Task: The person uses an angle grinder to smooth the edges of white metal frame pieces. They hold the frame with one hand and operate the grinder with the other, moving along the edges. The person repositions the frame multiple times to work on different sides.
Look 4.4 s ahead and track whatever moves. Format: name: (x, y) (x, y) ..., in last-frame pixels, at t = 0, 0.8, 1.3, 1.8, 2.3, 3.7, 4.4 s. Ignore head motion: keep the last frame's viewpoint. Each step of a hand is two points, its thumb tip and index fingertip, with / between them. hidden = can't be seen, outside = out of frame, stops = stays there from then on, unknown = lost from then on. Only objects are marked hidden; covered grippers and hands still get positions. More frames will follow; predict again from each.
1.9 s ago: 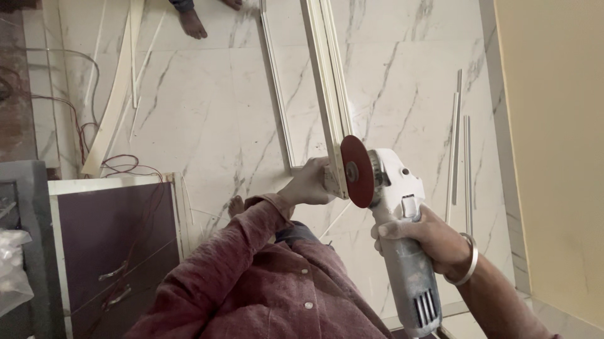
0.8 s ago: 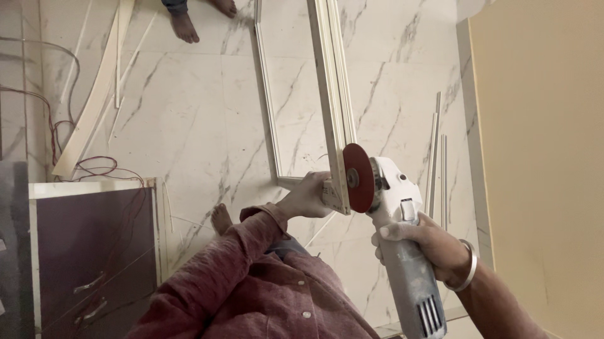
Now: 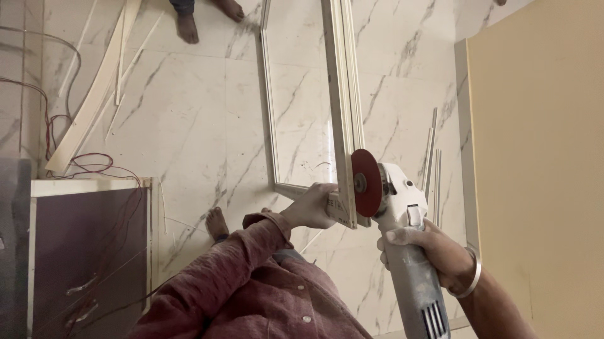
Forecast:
angle grinder with red disc: (406, 239) (418, 229) (423, 225) (432, 212) (435, 204) (448, 183) (449, 171)
white metal window frame: (341, 55) (353, 54) (356, 55) (365, 49) (367, 48) (383, 49) (385, 48)
left hand: (337, 217)/(348, 200) (345, 223)/(356, 206) (348, 225)/(360, 207) (355, 220)/(363, 206) (358, 221)/(365, 209) (368, 232)/(377, 220) (369, 236)/(379, 224)
right hand: (391, 234)/(384, 229) (406, 224)/(397, 221) (412, 221)/(403, 218) (421, 210)/(413, 212) (423, 200)/(415, 210) (440, 178)/(431, 189) (439, 163)/(430, 174)

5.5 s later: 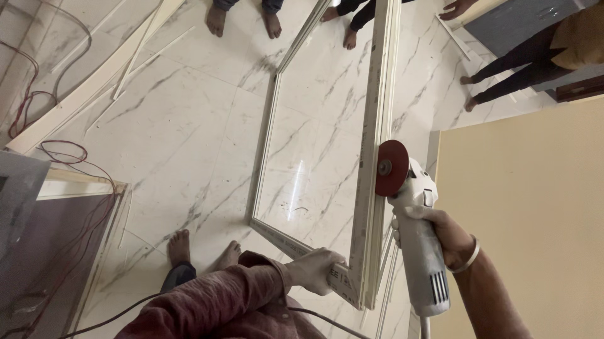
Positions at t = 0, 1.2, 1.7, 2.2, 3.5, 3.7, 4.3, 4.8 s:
angle grinder with red disc: (417, 221) (418, 194) (418, 179) (421, 166) (424, 129) (423, 124) (454, 199) outside
white metal window frame: (378, 121) (378, 119) (380, 119) (382, 117) (387, 112) (387, 109) (367, 110) (345, 159)
left hand: (329, 288)/(339, 277) (331, 287)/(339, 277) (340, 296)/(343, 279) (337, 291)/(346, 280) (338, 286)/(351, 276) (338, 285)/(351, 276) (315, 263)/(345, 237) (295, 327)/(333, 286)
right hand: (408, 210)/(397, 214) (409, 181)/(398, 186) (410, 166)/(400, 172) (413, 153)/(402, 159) (421, 115)/(409, 125) (421, 112)/(406, 119) (469, 195)/(439, 178) outside

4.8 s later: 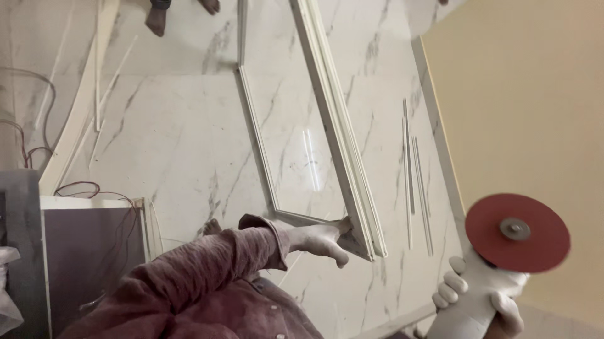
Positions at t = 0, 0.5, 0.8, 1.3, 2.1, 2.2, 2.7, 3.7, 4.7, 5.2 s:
angle grinder with red disc: (491, 282) outside outside outside outside outside (445, 290) (387, 291) (421, 259) (428, 248)
white metal window frame: (328, 99) (310, 159) (240, 164) (257, 140) (278, 149) (282, 135) (329, 150) (293, 166) (339, 148) (347, 149)
left hand: (342, 265)/(366, 221) outside/(334, 335) outside (236, 57)/(275, 92) (261, 99)/(285, 126) (272, 121)/(301, 145) (338, 224)/(355, 224) (304, 244)/(321, 237) (355, 234)/(362, 235) (361, 236)/(367, 242)
right hand: (503, 294)/(458, 262) outside outside outside outside/(412, 328) outside/(414, 319) (436, 295)/(418, 283) (376, 297)/(365, 287) (412, 269)/(402, 259) (420, 255)/(406, 250)

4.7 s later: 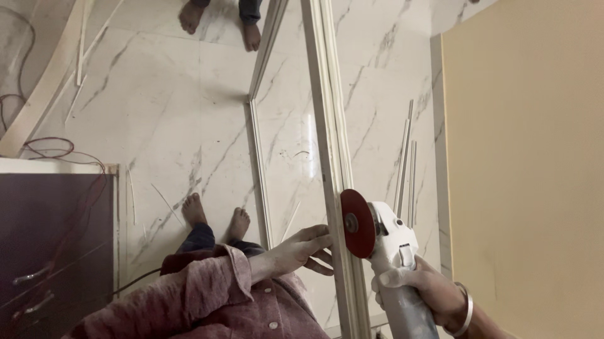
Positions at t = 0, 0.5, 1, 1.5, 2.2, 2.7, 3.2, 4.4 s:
angle grinder with red disc: (394, 268) (403, 259) (409, 249) (413, 241) (412, 224) (412, 216) (384, 235) (362, 235)
white metal window frame: (332, 141) (341, 144) (345, 143) (348, 145) (353, 145) (353, 146) (317, 158) (305, 154)
left hand: (333, 233)/(342, 233) (339, 236)/(345, 242) (344, 239)/(349, 246) (348, 241)/(351, 247) (352, 242)/(356, 247) (353, 241)/(356, 247) (316, 240)/(325, 243) (299, 228)/(310, 227)
right hand: (383, 277)/(376, 265) (393, 266)/(381, 257) (398, 254)/(387, 251) (400, 246)/(388, 240) (402, 230)/(391, 226) (401, 219)/(392, 219) (373, 231)/(361, 221) (349, 231)/(338, 221)

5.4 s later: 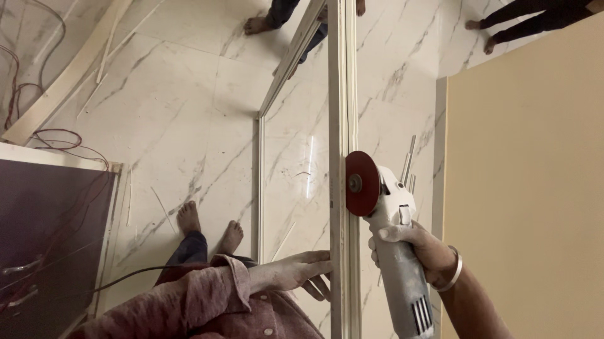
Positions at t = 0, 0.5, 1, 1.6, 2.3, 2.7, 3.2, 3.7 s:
angle grinder with red disc: (394, 237) (399, 231) (402, 225) (404, 218) (412, 209) (412, 202) (406, 211) (399, 211)
white metal window frame: (343, 177) (348, 179) (351, 180) (355, 182) (365, 180) (369, 192) (361, 203) (354, 206)
left hand: (334, 260)/(345, 261) (340, 262)/(348, 265) (344, 266)/(351, 270) (348, 270)/(353, 276) (358, 252)/(361, 256) (359, 226)/(363, 227) (352, 221)/(352, 222) (343, 230)/(345, 234)
right hand: (383, 231)/(373, 230) (386, 226)/(377, 223) (388, 218)/(380, 219) (389, 209)/(381, 212) (401, 198)/(393, 205) (402, 190)/(393, 198) (394, 200)/(387, 206) (385, 202)/(379, 204)

